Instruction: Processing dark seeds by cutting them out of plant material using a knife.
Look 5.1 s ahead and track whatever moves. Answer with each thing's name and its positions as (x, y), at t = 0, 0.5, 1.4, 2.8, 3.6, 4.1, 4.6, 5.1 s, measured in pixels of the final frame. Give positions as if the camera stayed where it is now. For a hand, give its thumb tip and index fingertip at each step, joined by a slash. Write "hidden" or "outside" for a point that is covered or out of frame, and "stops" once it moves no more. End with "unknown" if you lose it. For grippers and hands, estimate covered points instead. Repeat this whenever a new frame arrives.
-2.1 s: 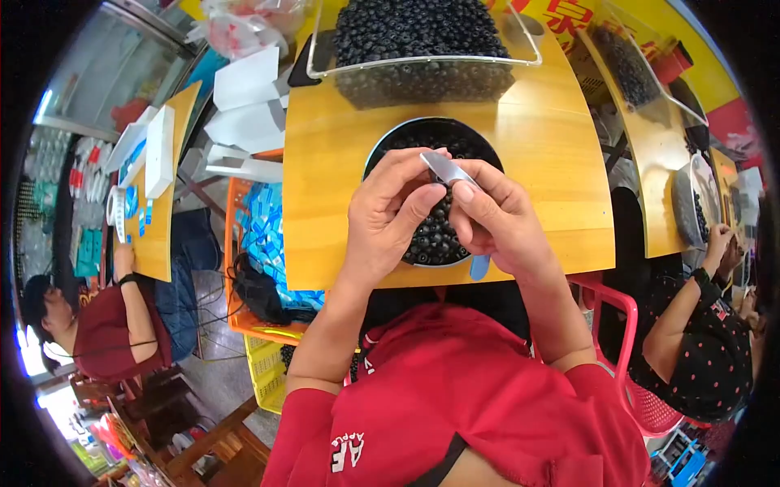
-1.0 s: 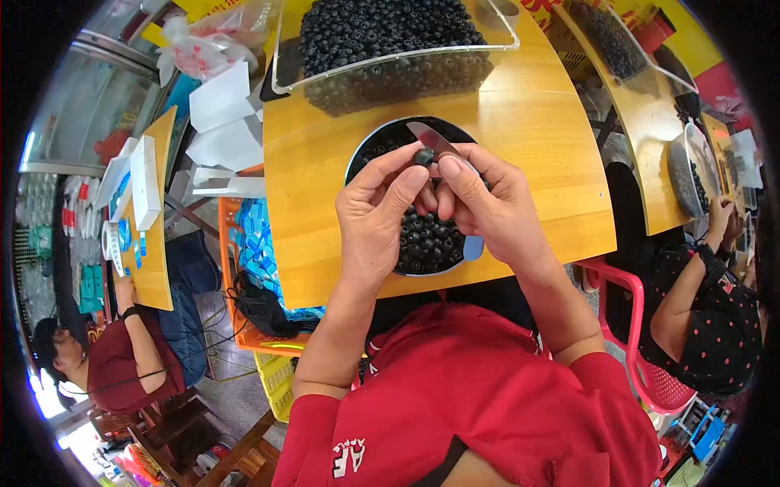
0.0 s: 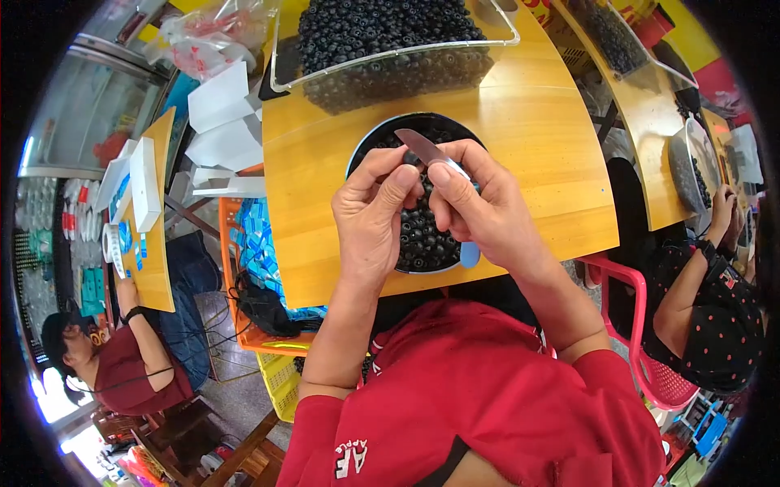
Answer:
small knife with blue handle: (444, 164) (447, 167) (444, 173) (438, 175) (438, 173) (440, 178) (444, 187) (476, 192)
dark round seed: (411, 159) (413, 163) (416, 170) (409, 172) (408, 177) (409, 178) (408, 183) (413, 186)
left hand: (406, 174)/(405, 151) (410, 179)/(410, 153) (413, 182)/(410, 157) (409, 185)/(408, 166) (401, 187)/(406, 169) (393, 192)/(404, 167) (393, 195)/(405, 167) (400, 188)/(422, 171)
right hand: (441, 163)/(427, 165) (449, 170)/(434, 172) (442, 180)/(432, 168) (434, 179)/(425, 169) (436, 180)/(425, 168) (438, 185)/(426, 171) (441, 191)/(428, 170) (475, 199)/(460, 174)

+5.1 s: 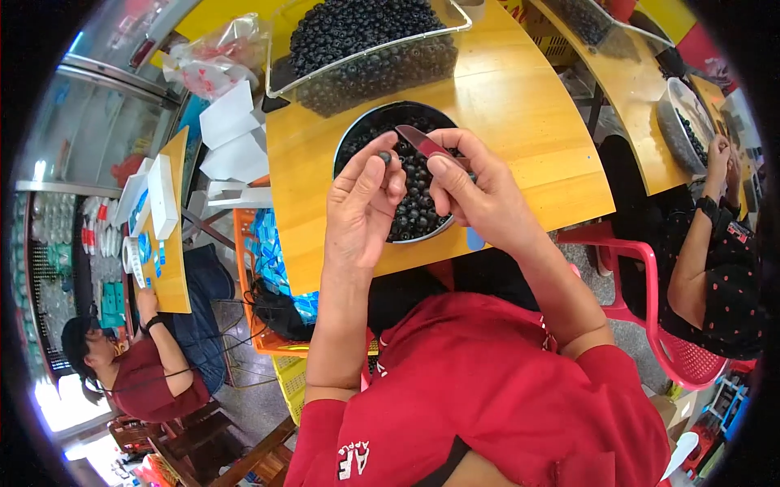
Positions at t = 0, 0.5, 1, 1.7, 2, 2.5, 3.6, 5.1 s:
small knife with blue handle: (439, 155) (421, 179) (406, 188) (395, 203) (394, 200) (399, 186) (476, 178) (431, 126)
dark round seed: (384, 158) (378, 168) (371, 178) (368, 199) (368, 191) hidden hidden hidden
left hand: (371, 159)/(391, 146) (378, 180)/(382, 164) (357, 187)/(366, 163) (353, 210)/(363, 186) (359, 198)/(359, 173) (368, 181)/(377, 159) (381, 179)/(375, 169) (399, 150)/(395, 135)
right hand: (436, 159)/(424, 143) (417, 185)/(403, 164) (401, 192)/(391, 169) (390, 206)/(382, 196) (385, 203)/(382, 188) (392, 187)/(388, 174) (467, 169)/(450, 161) (422, 123)/(406, 127)

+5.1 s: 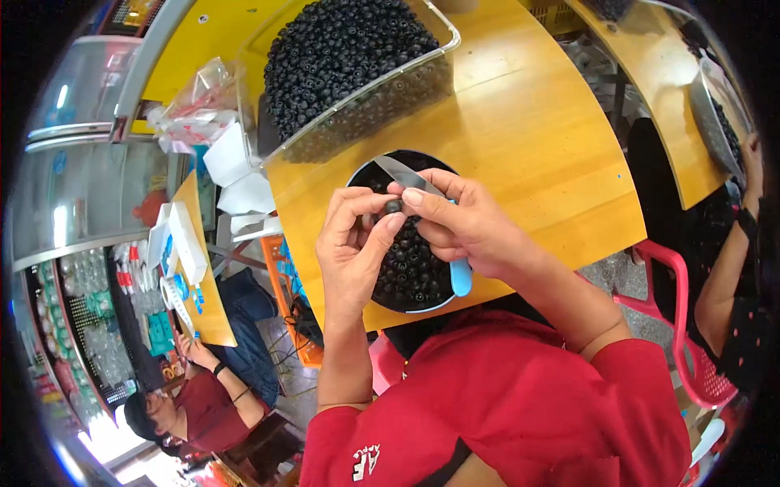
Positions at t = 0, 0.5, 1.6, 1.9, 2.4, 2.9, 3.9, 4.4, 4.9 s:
small knife with blue handle: (427, 191) (425, 202) (391, 224) (387, 221) (394, 214) (390, 215) (389, 218) (383, 224) (385, 227)
dark round seed: (394, 207) (368, 223) (358, 216) (362, 214) (366, 216) (372, 214) (375, 217) (370, 227) (374, 230)
left hand: (397, 219)/(389, 204) (374, 235)/(366, 213) (362, 228)/(352, 206) (359, 225)/(357, 207) (354, 219)/(359, 214) (357, 220)/(368, 204) (366, 227)/(368, 207) (371, 237)/(366, 220) (374, 238)/(368, 220)
right hand: (415, 193)/(399, 194) (418, 204)/(396, 204) (391, 230)/(370, 206) (383, 223)/(374, 208) (395, 220)/(384, 213) (390, 217)/(379, 197) (388, 226)/(369, 193) (385, 230)/(359, 203) (388, 233)/(365, 207)

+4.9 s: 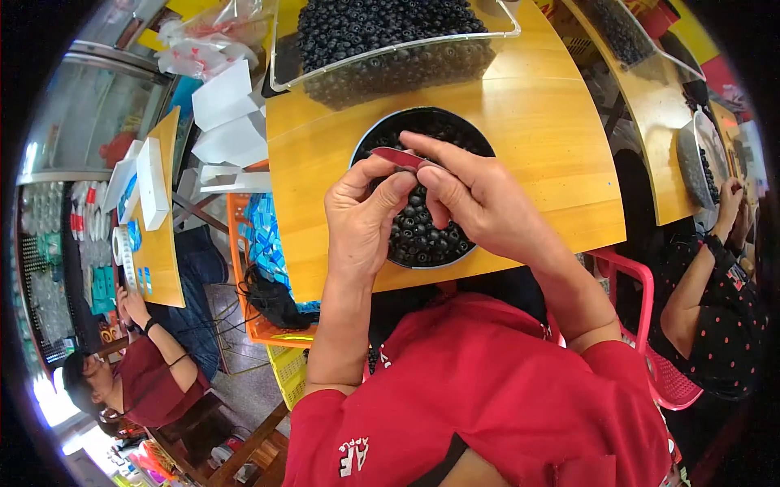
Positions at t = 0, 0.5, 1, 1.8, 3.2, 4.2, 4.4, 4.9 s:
left hand: (405, 179)/(401, 161) (404, 179)/(397, 154) (405, 173)/(404, 159) (385, 180)/(400, 159) (382, 189)/(390, 162) (380, 192)/(390, 169) (383, 178)/(390, 154) (382, 190)/(390, 165)
right hand: (431, 171)/(406, 145) (436, 166)/(409, 144) (432, 173)/(410, 150) (435, 169)/(406, 151) (431, 172)/(407, 160) (432, 174)/(409, 170) (430, 167)/(411, 160) (431, 176)/(413, 172)

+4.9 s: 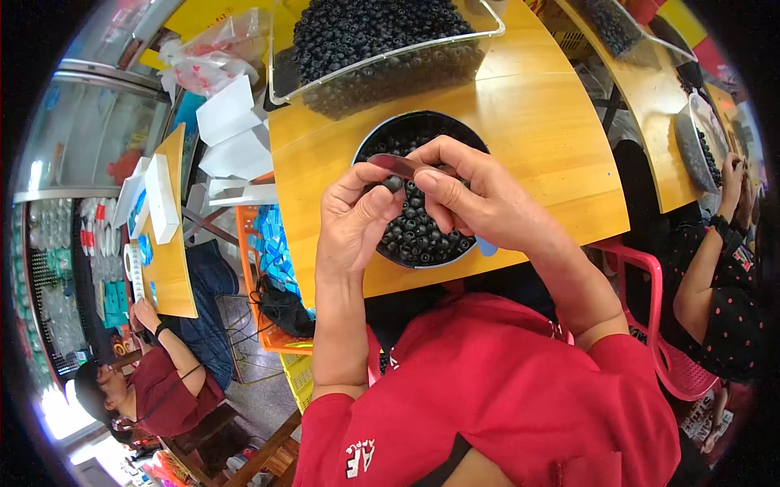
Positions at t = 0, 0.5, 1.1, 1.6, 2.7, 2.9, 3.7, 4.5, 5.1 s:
small knife with blue handle: (423, 172) (420, 170) (419, 170) (407, 180) (411, 179) (415, 171) (442, 160) (497, 145) (460, 159)
dark round seed: (392, 184) (390, 180) (380, 171) hidden hidden (387, 179) (372, 178) hidden hidden
left hand: (380, 192)/(387, 168) (376, 190)/(383, 166) (369, 177)/(378, 150) (377, 186)/(375, 162) (371, 181)/(385, 161) (373, 188)/(387, 169) (359, 187)/(371, 160) (366, 158)/(382, 164) (425, 182)/(420, 165)
right hand: (424, 175)/(409, 173) (420, 171)/(405, 164) (419, 171)/(401, 154) (409, 182)/(395, 168) (411, 181)/(399, 162) (413, 180)/(403, 174) (443, 163)/(427, 157) (500, 142)/(482, 137) (461, 161)/(442, 169)

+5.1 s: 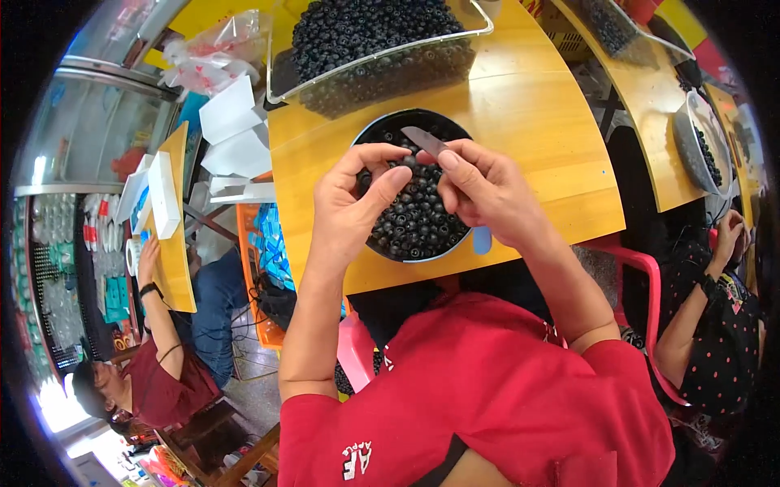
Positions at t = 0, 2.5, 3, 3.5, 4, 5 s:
small knife with blue handle: (446, 155) (437, 154) (419, 151) (442, 134) (420, 169) (424, 170)
dark round seed: hidden (424, 163) (407, 170) (388, 160) (391, 167) (397, 181)
left hand: (412, 177)/(407, 160) (306, 166)/(310, 153) (409, 184)/(400, 159) (388, 176)/(384, 150) (386, 174)/(391, 153) (389, 187)/(393, 171)
right hand: (446, 156)/(429, 164) (438, 144)/(420, 166) (422, 151)/(414, 170) (444, 135)/(420, 138) (419, 173)/(397, 145) (421, 173)/(401, 170)

